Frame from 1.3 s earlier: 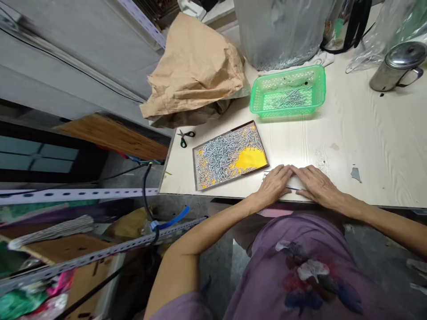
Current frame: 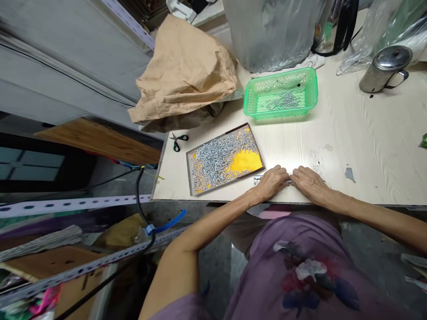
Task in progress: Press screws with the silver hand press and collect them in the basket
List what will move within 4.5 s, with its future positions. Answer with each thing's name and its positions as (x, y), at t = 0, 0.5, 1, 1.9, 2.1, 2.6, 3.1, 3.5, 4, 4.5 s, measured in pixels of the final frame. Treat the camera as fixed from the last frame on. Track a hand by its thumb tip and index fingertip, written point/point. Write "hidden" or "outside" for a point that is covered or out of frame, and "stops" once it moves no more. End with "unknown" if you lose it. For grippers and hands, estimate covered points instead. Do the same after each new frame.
silver hand press: (284, 182) (282, 178) (276, 179) (269, 184) (269, 184) (270, 183) (275, 181) stops
small silver screw: hidden hidden hidden hidden hidden (252, 184) (266, 191) stops
left hand: (288, 183)/(284, 183) (288, 185)/(288, 173) (286, 216)/(289, 207) (241, 170)/(242, 171) (237, 169)/(240, 170) (247, 181)/(245, 181) (266, 193)/(264, 195) (266, 194)/(264, 197) stops
right hand: (293, 178)/(294, 184) (291, 183)/(288, 169) (261, 191)/(262, 193) (280, 98)/(281, 86) (275, 142)/(269, 135) (283, 189)/(281, 189) (293, 183)/(291, 187) stops

